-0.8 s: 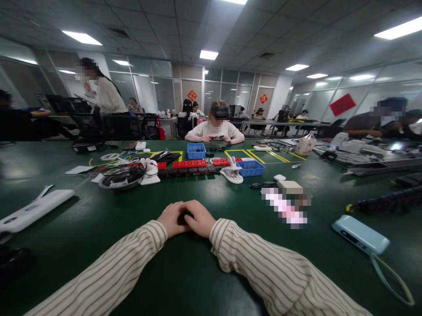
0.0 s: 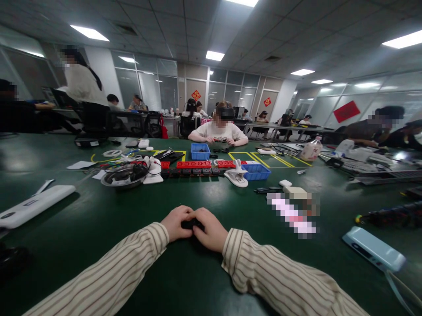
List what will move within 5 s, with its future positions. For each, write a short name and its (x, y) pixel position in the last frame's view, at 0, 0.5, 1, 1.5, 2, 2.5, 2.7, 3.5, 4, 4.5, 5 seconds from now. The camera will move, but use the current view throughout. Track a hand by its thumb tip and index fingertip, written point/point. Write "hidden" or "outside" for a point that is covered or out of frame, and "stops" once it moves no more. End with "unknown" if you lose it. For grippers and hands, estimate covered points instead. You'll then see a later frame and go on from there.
left hand: (190, 230)/(195, 223) (198, 235)/(194, 218) (195, 239)/(194, 228) (200, 238)/(195, 221) (196, 241)/(194, 230) (198, 238)/(195, 223) (195, 237)/(196, 225) (199, 240)/(196, 223) (194, 240)/(198, 230) (201, 243)/(197, 225) (194, 241)/(197, 233)
right hand: (196, 228)/(187, 222) (190, 220)/(197, 214) (198, 230)/(186, 231) (191, 223)/(197, 219) (199, 234)/(189, 240) (188, 229)/(197, 221) (193, 229)/(194, 223) (190, 226)/(198, 220) (198, 237)/(193, 243) (189, 227)/(199, 222) (195, 239)/(189, 242)

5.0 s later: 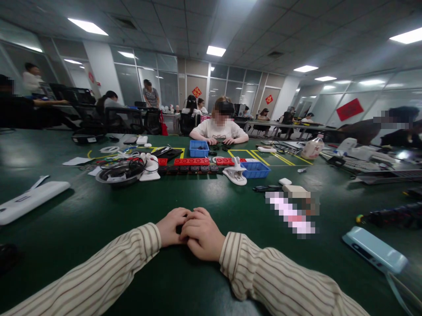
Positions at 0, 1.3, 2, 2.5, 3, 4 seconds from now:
small round black object: (181, 229) (190, 227) (188, 233) (188, 229) (188, 230) (189, 225)
left hand: (189, 240)/(192, 231) (193, 249)/(190, 225) (189, 245)/(196, 223) (191, 243)/(193, 228) (191, 245)/(197, 219) (190, 243)/(194, 214)
right hand: (189, 238)/(182, 241) (180, 232)/(191, 224) (186, 237)/(185, 230) (183, 232)/(188, 226) (190, 235)/(186, 223) (189, 228)/(187, 216)

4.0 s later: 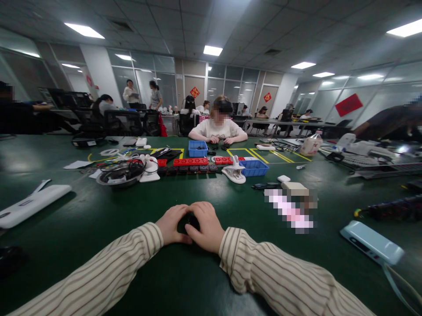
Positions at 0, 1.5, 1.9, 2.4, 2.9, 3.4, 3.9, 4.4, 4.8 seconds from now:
left hand: (190, 241)/(194, 213) (192, 237)/(193, 226) (191, 243)/(197, 219) (191, 237)/(192, 224) (192, 241)/(197, 219) (196, 242)/(193, 226) (190, 241)/(190, 232) (195, 246)/(189, 224) (190, 244)/(189, 231)
right hand: (188, 226)/(186, 215) (187, 227)/(188, 225) (186, 231)/(185, 225) (182, 229)/(190, 222) (181, 235)/(185, 224) (181, 230)/(191, 223) (190, 234)/(179, 234) (182, 233)/(188, 221) (187, 237)/(180, 229)

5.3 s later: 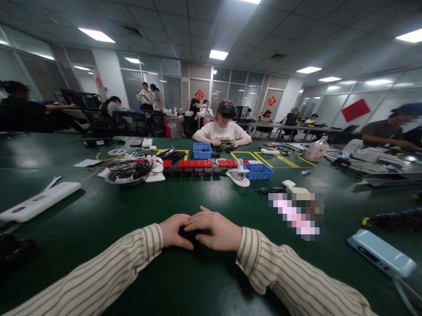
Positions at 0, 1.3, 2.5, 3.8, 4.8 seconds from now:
left hand: (193, 248)/(195, 231) (198, 252)/(201, 224) (199, 257)/(197, 230) (198, 255)/(197, 236) (200, 254)/(196, 234)
right hand: (198, 236)/(184, 233) (191, 234)/(190, 222) (185, 241)/(195, 229) (193, 248)/(191, 236) (192, 242)/(196, 233)

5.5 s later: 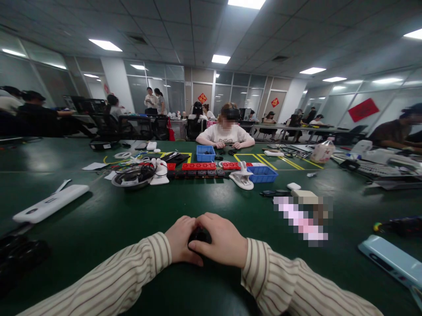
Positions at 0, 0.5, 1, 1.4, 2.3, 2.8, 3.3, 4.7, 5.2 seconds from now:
small round black object: (200, 238) (196, 242) (199, 239) (197, 243) (200, 241) (197, 249) (197, 241) (196, 246) (200, 243)
left hand: (204, 267)/(204, 232) (200, 260)/(198, 241) (199, 272)/(205, 233) (204, 266)/(200, 241) (204, 265)/(202, 240) (201, 269)/(202, 241) (202, 262)/(198, 241) (200, 267)/(199, 245) (204, 272)/(205, 237)
right hand: (191, 247)/(197, 232) (200, 251)/(193, 244) (193, 249)/(194, 235) (197, 251)/(197, 241) (192, 247)/(200, 238) (198, 257)/(185, 250) (193, 247)/(200, 238) (201, 258)/(192, 248) (190, 254)/(198, 237)

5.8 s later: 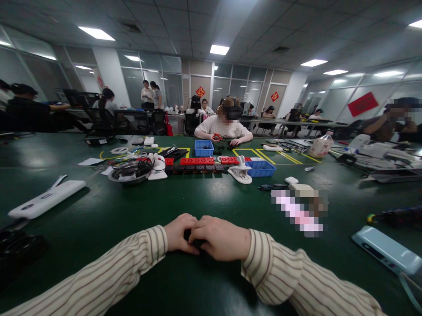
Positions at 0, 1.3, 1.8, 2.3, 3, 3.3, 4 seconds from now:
small round black object: (193, 238) (196, 227) stops
left hand: (198, 257)/(198, 239) (201, 251)/(200, 221) (198, 240)/(195, 231) (199, 239)/(195, 226) (197, 249)/(198, 225) (198, 242)/(194, 230) (202, 247)/(196, 227)
right hand: (203, 247)/(190, 246) (190, 237)/(194, 221) (199, 235)/(191, 230) (192, 232)/(197, 224) (195, 237)/(191, 226) (192, 234)/(194, 227) (189, 234)/(196, 224)

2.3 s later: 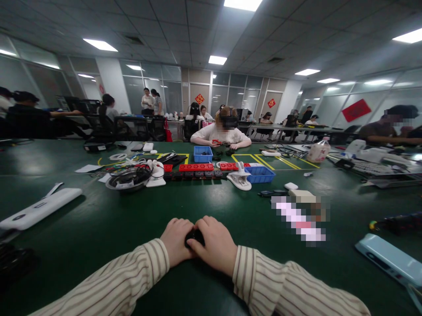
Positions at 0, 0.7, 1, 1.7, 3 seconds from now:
left hand: (198, 250)/(194, 236) (196, 261)/(197, 235) (197, 253)/(193, 240) (201, 259)/(195, 237) (194, 251)/(192, 240)
right hand: (191, 243)/(196, 234) (194, 248)/(190, 236) (191, 244)/(193, 237) (188, 246)/(195, 234) (192, 244)/(186, 241)

